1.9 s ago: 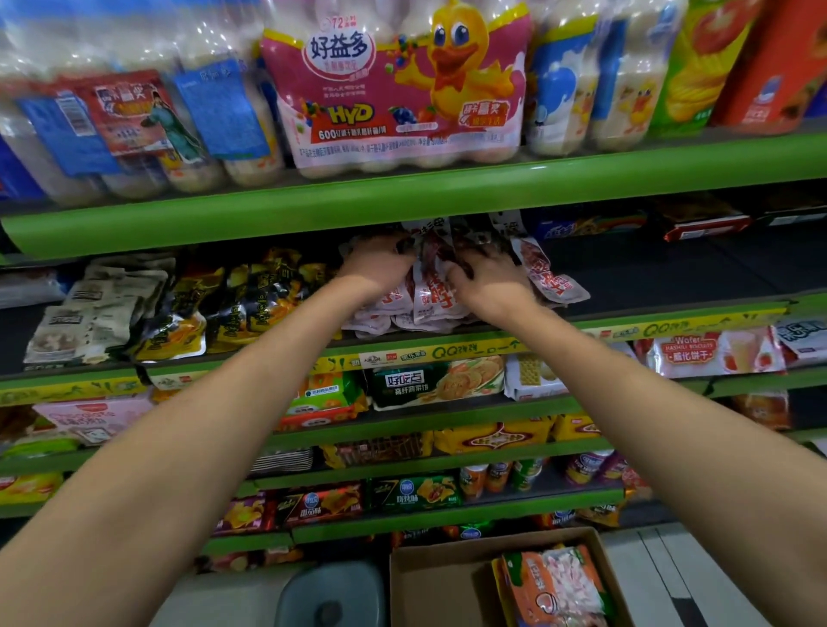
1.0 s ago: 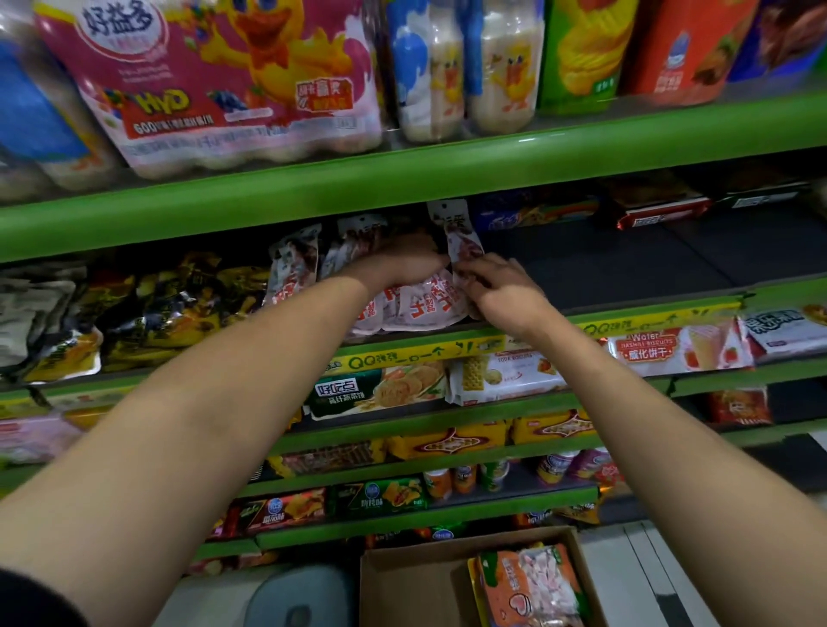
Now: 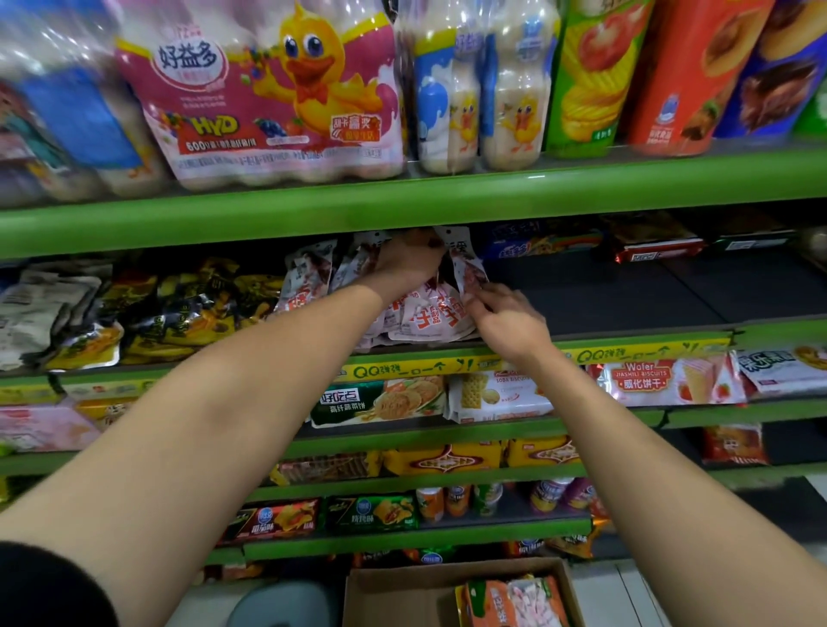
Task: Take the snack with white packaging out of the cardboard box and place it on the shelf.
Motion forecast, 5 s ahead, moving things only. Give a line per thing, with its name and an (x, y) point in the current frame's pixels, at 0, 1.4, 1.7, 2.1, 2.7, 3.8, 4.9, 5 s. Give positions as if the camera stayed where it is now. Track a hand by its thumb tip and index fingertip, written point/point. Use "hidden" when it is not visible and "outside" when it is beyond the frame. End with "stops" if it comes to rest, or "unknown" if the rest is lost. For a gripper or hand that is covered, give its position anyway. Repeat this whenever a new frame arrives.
white and red snack pouches: (424, 303) (394, 292) stops
yellow and black snack pouches: (187, 313) (214, 316) (220, 318) (221, 320) (201, 323) (168, 319) (212, 311) (212, 311)
left hand: (437, 245)/(438, 252) (195, 341)/(214, 305) (193, 348)/(214, 314) (165, 359)/(207, 317) (116, 361)/(150, 310) (89, 364)/(122, 322) (153, 374)/(166, 369) (178, 405)/(184, 409)
right hand: (466, 294)/(464, 288) (200, 274)/(227, 260) (206, 282)/(235, 271) (192, 266)/(226, 269) (147, 266)/(164, 258) (108, 343)/(143, 294) (176, 388)/(195, 369) (224, 436)/(240, 421)

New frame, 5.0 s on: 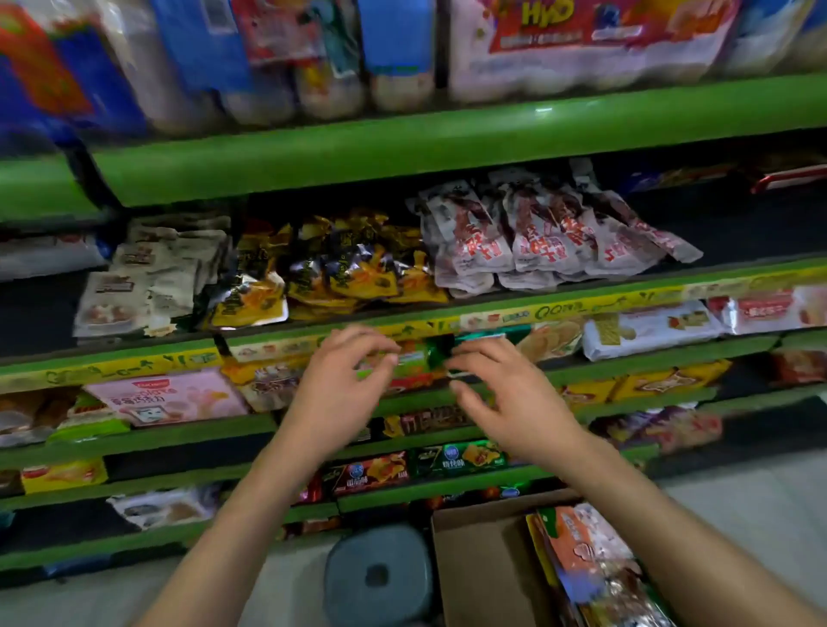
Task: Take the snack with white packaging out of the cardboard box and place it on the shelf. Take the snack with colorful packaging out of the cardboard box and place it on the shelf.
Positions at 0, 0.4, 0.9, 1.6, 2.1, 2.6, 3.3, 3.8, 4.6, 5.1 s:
orange marshmallow bag: (584, 540) (584, 540) (584, 540) (584, 540) (584, 540) (588, 533) (584, 531) (612, 541) (810, 594) outside
blue marshmallow bag: (581, 582) (581, 582) (581, 582) (581, 582) (581, 582) (581, 582) (578, 576) (595, 590) outside outside
yellow marshmallow bag: hidden (547, 546) (547, 546) (547, 546) (547, 546) (547, 546) (548, 525) hidden hidden hidden
left hand: (394, 355)/(403, 358) (612, 513)/(623, 518) (700, 608)/(709, 608) outside (638, 595)/(642, 587) (596, 546)/(592, 563) (589, 546)/(586, 569) (606, 570)/(612, 554) outside/(733, 590) outside
right hand: (453, 382)/(447, 368) (666, 546)/(651, 540) (813, 617)/(795, 613) (760, 606)/(760, 614) (649, 523)/(656, 531) (583, 522)/(574, 510) (580, 523)/(578, 526) (617, 536)/(605, 532) outside outside

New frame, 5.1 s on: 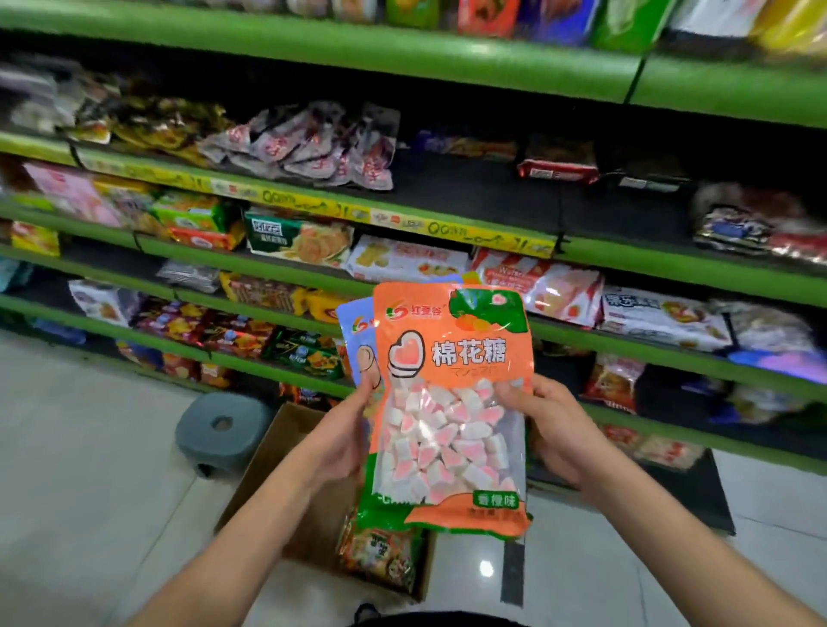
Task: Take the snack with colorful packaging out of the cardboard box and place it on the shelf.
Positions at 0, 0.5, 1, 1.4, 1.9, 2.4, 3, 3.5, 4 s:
orange marshmallow bag: (448, 407) (689, 459) (826, 469) outside outside outside outside outside outside
blue marshmallow bag: (360, 352) outside outside outside outside outside outside outside outside
yellow marshmallow bag: hidden (736, 308) outside outside outside hidden hidden hidden hidden
left hand: (376, 371)/(408, 374) (631, 423)/(621, 409) (761, 432)/(766, 433) (772, 410)/(771, 397) outside outside outside outside outside
right hand: (493, 389)/(476, 385) (755, 421)/(735, 425) outside outside outside outside outside outside outside

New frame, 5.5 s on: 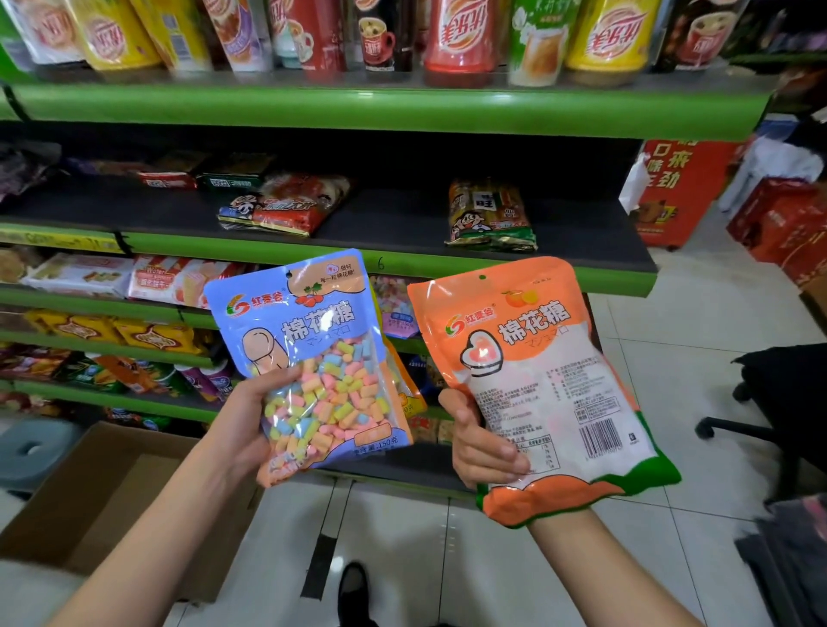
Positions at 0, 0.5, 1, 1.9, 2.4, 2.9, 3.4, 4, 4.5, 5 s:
orange marshmallow bag: hidden hidden (551, 365) (454, 371) (471, 326) (458, 305) (446, 304) (446, 278) stops
blue marshmallow bag: hidden hidden (326, 369) (338, 386) (319, 388) (295, 376) (301, 365) (356, 373) (396, 393) (371, 376)
yellow marshmallow bag: hidden hidden (413, 392) (398, 403) (391, 409) (367, 393) (371, 385) (425, 396) (475, 386) (489, 379)

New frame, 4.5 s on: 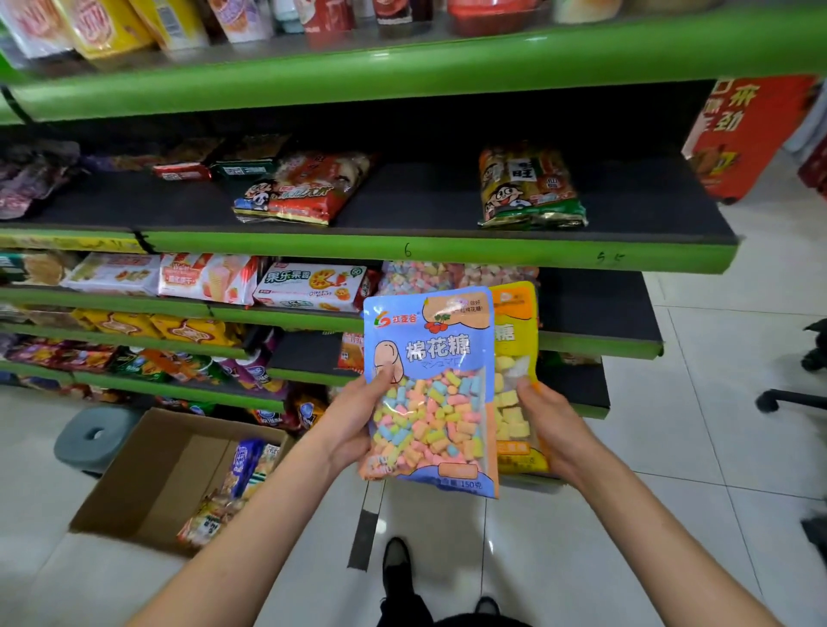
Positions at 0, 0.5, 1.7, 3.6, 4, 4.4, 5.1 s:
blue marshmallow bag: (430, 392) (403, 374) (390, 371) hidden hidden hidden (388, 387)
yellow marshmallow bag: (517, 381) (536, 375) (543, 371) hidden hidden hidden (533, 376)
left hand: (399, 367)/(415, 376) (347, 358)/(379, 359) (328, 357)/(358, 353) unknown
right hand: (514, 377)/(492, 381) (572, 380)/(545, 379) (583, 378)/(563, 361) unknown

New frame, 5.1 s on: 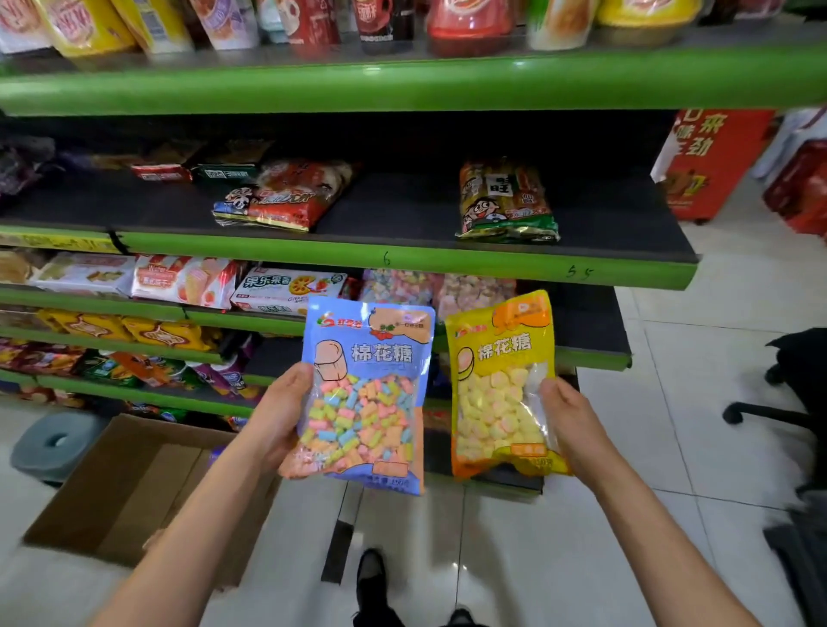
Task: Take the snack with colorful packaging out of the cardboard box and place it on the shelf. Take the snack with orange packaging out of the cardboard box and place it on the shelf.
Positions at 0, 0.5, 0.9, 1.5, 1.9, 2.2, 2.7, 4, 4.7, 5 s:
blue marshmallow bag: (363, 394) (387, 386) (390, 386) (395, 399) (406, 379) (413, 380) (407, 354) (381, 306) (352, 299) hidden
yellow marshmallow bag: (505, 385) (567, 336) (567, 324) (563, 317) (557, 314) (557, 314) (555, 317) (555, 317) hidden hidden
left hand: (314, 362)/(337, 376) (343, 350)/(367, 361) (351, 348)/(373, 360) (358, 357)/(375, 376) (368, 340)/(387, 355) (374, 339)/(394, 354) (360, 333)/(388, 338) (380, 319)/(388, 283) (130, 490)/(139, 487) (21, 549)/(34, 545)
right hand: (543, 379)/(524, 392) (610, 327)/(591, 327) (572, 339)/(598, 323) (579, 352)/(548, 302) (542, 338)/(542, 304) (538, 340)/(556, 312) (431, 375)/(429, 367) (392, 337)/(395, 285) (222, 454)/(223, 437) (141, 499)/(147, 489)

